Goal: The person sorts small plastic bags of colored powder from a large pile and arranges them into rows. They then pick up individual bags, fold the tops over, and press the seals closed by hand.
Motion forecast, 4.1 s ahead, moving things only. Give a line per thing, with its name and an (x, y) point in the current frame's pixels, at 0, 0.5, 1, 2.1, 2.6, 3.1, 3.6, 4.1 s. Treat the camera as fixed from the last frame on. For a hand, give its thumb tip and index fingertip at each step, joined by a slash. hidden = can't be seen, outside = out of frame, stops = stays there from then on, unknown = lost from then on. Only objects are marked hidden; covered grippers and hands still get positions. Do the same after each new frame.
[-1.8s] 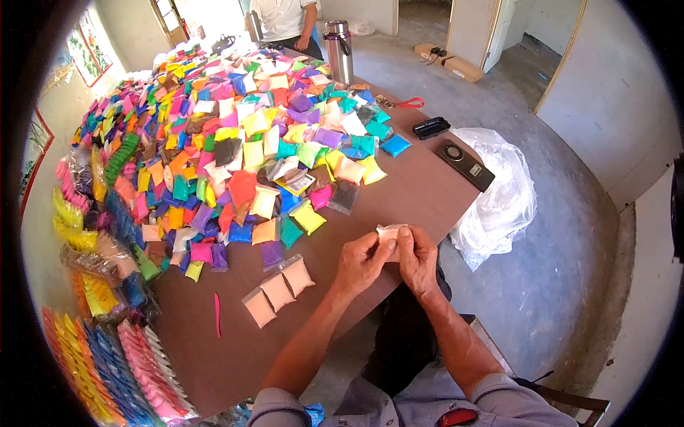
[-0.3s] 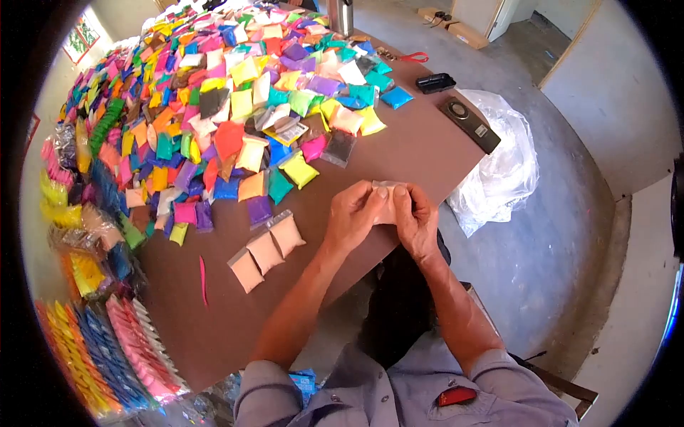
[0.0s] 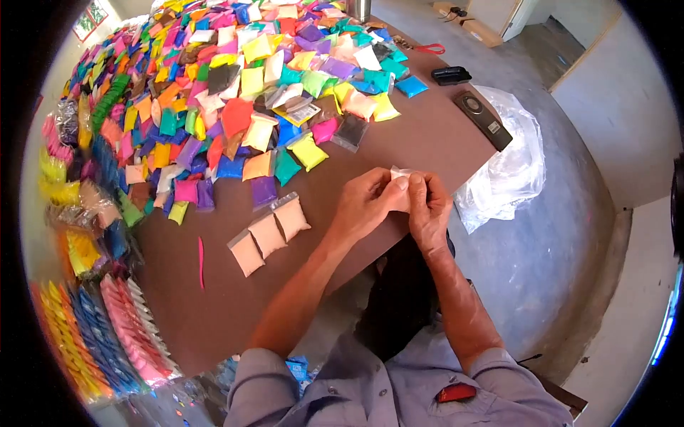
left hand: (398, 179)/(397, 189) (402, 179)/(399, 182) (406, 187)/(398, 192) (402, 183)/(398, 187) (400, 176)/(395, 182) (398, 177)/(396, 181) (402, 186)/(398, 188) (391, 189)/(384, 183)
right hand: (414, 177)/(409, 178) (416, 176)/(409, 177) (419, 175)/(412, 178) (417, 177)/(411, 175) (411, 178)/(409, 176) (410, 179)/(406, 179) (415, 177)/(411, 176) (414, 196)/(424, 184)

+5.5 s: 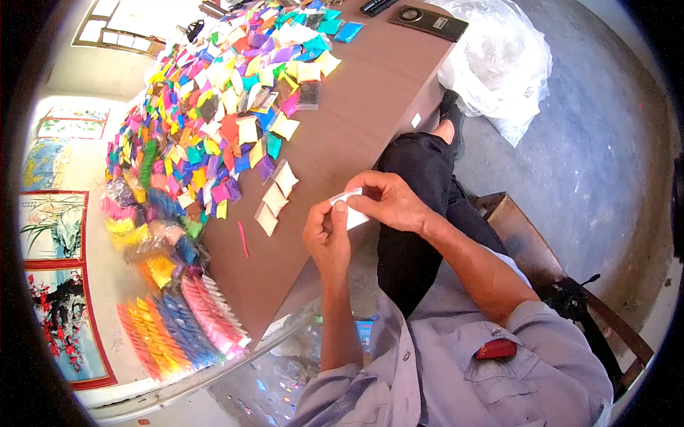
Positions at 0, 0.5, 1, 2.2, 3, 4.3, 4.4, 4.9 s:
peach powder bag: (349, 208) (348, 202) (348, 200) (342, 203) (338, 196) (348, 212) (347, 212) (302, 230)
left hand: (339, 204)/(338, 199) (343, 210)/(338, 203) (348, 209)/(345, 204) (336, 208)/(334, 202) (343, 210)/(336, 201) (335, 208)/(337, 205) (333, 209)/(334, 204) (299, 228)/(302, 244)

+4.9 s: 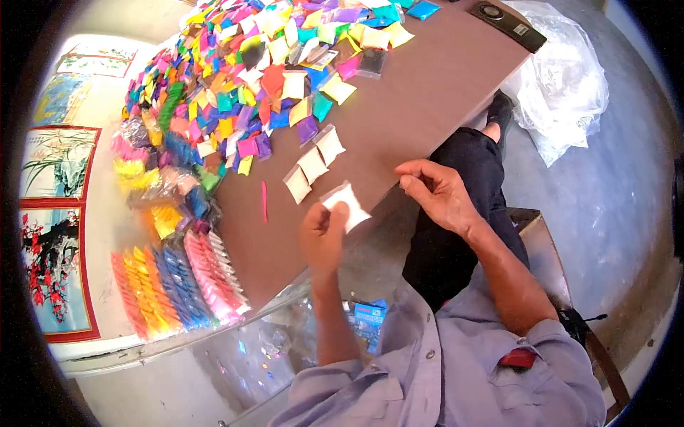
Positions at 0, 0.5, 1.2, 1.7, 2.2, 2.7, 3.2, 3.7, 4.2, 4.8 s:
peach powder bag: (345, 207) (293, 205) (328, 211) (328, 211) (328, 211) (327, 220) stops
pink plastic sculpting tool: (264, 201) (264, 201) (264, 201) (266, 200) (268, 212) (307, 222) (318, 216) (320, 209) (319, 221) (310, 225)
left hand: (340, 203)/(339, 221) (286, 202)/(281, 195) (309, 208)/(298, 201) (264, 203)/(261, 206) (268, 215)/(263, 218) (305, 229)/(304, 225) (314, 222)/(312, 217) (314, 214)/(313, 211) (315, 230)/(314, 226) (307, 229)/(306, 226)
right hand: (404, 183)/(399, 176) (399, 189)/(394, 181) (395, 195)/(390, 188) (395, 202)/(391, 194) (364, 230)/(355, 219) (345, 235)/(331, 225) (345, 236)/(333, 226) (349, 238)/(335, 227) (347, 238)/(332, 226) (344, 240)/(333, 221)

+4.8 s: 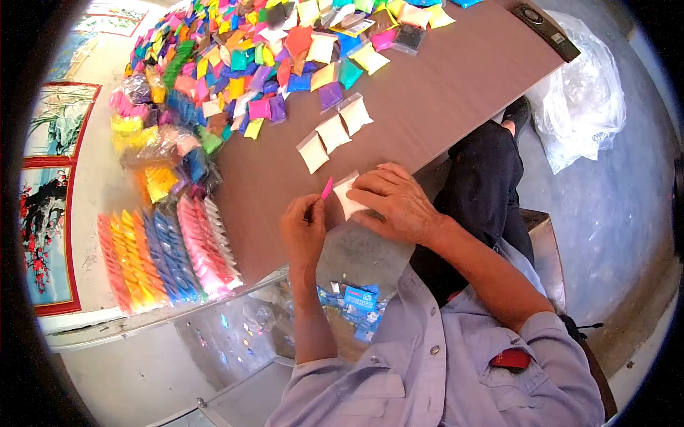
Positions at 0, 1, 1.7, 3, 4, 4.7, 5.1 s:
peach powder bag: (349, 195) (343, 197) (341, 195) (339, 195) (337, 199) (315, 183) (308, 153)
pink plastic sculpting tool: (324, 197) (315, 213) (325, 214) (343, 211) (292, 206) (289, 215) (287, 220)
left hand: (320, 202)/(319, 198) (315, 221)/(314, 218) (325, 221)/(323, 219) (335, 220)/(333, 218) (290, 212)/(286, 209) (321, 199)/(307, 188) (316, 156)/(297, 154)
right hand: (363, 217)/(355, 195) (360, 221)/(352, 193) (361, 211)/(354, 194) (355, 211)/(355, 192) (356, 208)/(353, 194) (371, 202)/(364, 191) (376, 205)/(368, 194)

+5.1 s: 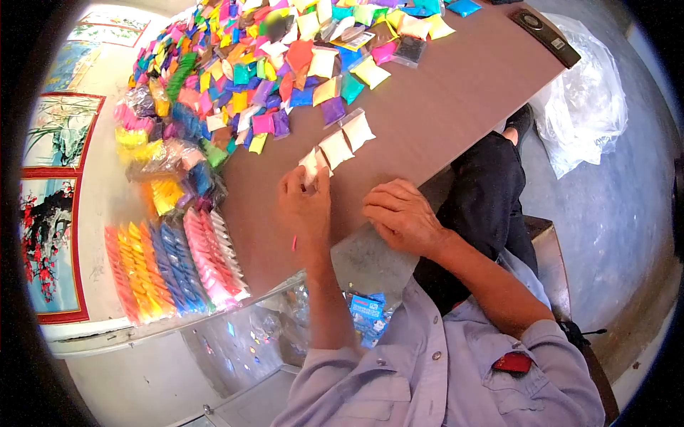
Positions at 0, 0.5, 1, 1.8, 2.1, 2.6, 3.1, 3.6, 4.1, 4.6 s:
peach powder bag: hidden hidden outside outside outside outside (426, 114) (446, 91) (448, 94) (451, 92)
left hand: (320, 173)/(301, 170) (329, 175)/(309, 166) (328, 178)/(305, 166) (309, 182)/(296, 172) (307, 181)/(297, 175) (310, 185)/(295, 176) (403, 105)/(394, 97) (438, 69)/(436, 69) (440, 75)/(438, 88) (446, 79)/(446, 87)
right hand: (379, 221)/(371, 210) (380, 222)/(372, 211) (380, 223)/(372, 213) (427, 2)/outside outside outside (429, 95)/(426, 98) (456, 76)/(450, 79) (459, 78)/(455, 79) (463, 76)/(460, 79)

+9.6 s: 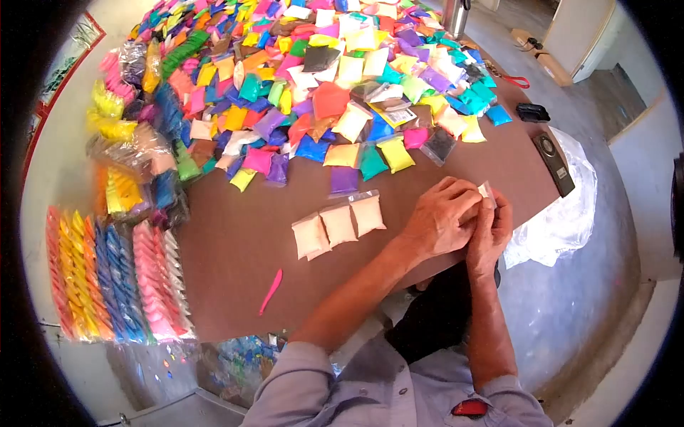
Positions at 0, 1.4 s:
left hand: (475, 215)/(479, 197) (477, 201)/(471, 201)

